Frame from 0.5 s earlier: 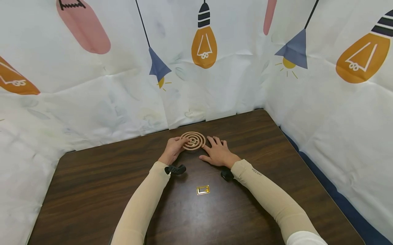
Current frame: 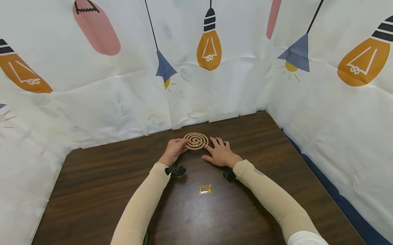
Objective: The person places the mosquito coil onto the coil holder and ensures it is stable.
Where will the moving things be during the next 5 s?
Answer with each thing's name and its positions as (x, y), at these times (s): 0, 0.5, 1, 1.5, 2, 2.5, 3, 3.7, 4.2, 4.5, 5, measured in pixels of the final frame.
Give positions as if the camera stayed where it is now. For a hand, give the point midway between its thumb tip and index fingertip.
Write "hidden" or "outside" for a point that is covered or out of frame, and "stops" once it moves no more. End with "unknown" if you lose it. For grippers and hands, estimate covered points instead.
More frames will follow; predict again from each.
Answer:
left hand: (182, 141) (177, 143) (171, 146) (166, 150) (160, 157) (151, 168) (139, 179) (123, 201) (122, 218) (121, 224) (119, 221)
right hand: (196, 151) (196, 152) (197, 152) (199, 156) (202, 162) (206, 170) (209, 179) (210, 189) (209, 195) stops

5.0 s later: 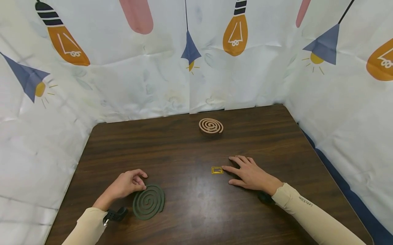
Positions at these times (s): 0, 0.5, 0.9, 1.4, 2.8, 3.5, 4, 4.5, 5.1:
dark green spiral mosquito coil: (149, 202) (150, 197) (150, 195) (150, 195) (157, 184) (162, 177) (169, 174) (173, 172) (180, 172)
left hand: (138, 186) (138, 183) (141, 181) (143, 184) (147, 177) (152, 172) (158, 170) (162, 168) (170, 164)

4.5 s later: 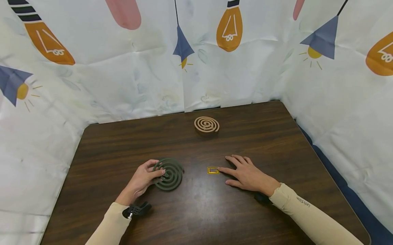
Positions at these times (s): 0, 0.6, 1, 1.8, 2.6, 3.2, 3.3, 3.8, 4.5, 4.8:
dark green spiral mosquito coil: (168, 174) (175, 174) (180, 171) (187, 170) (193, 168) (197, 168) (198, 169) (200, 169) (203, 168) (205, 168)
left hand: (156, 170) (164, 166) (169, 165) (177, 164) (184, 161) (188, 161) (189, 161) (191, 161) (194, 160) (196, 160)

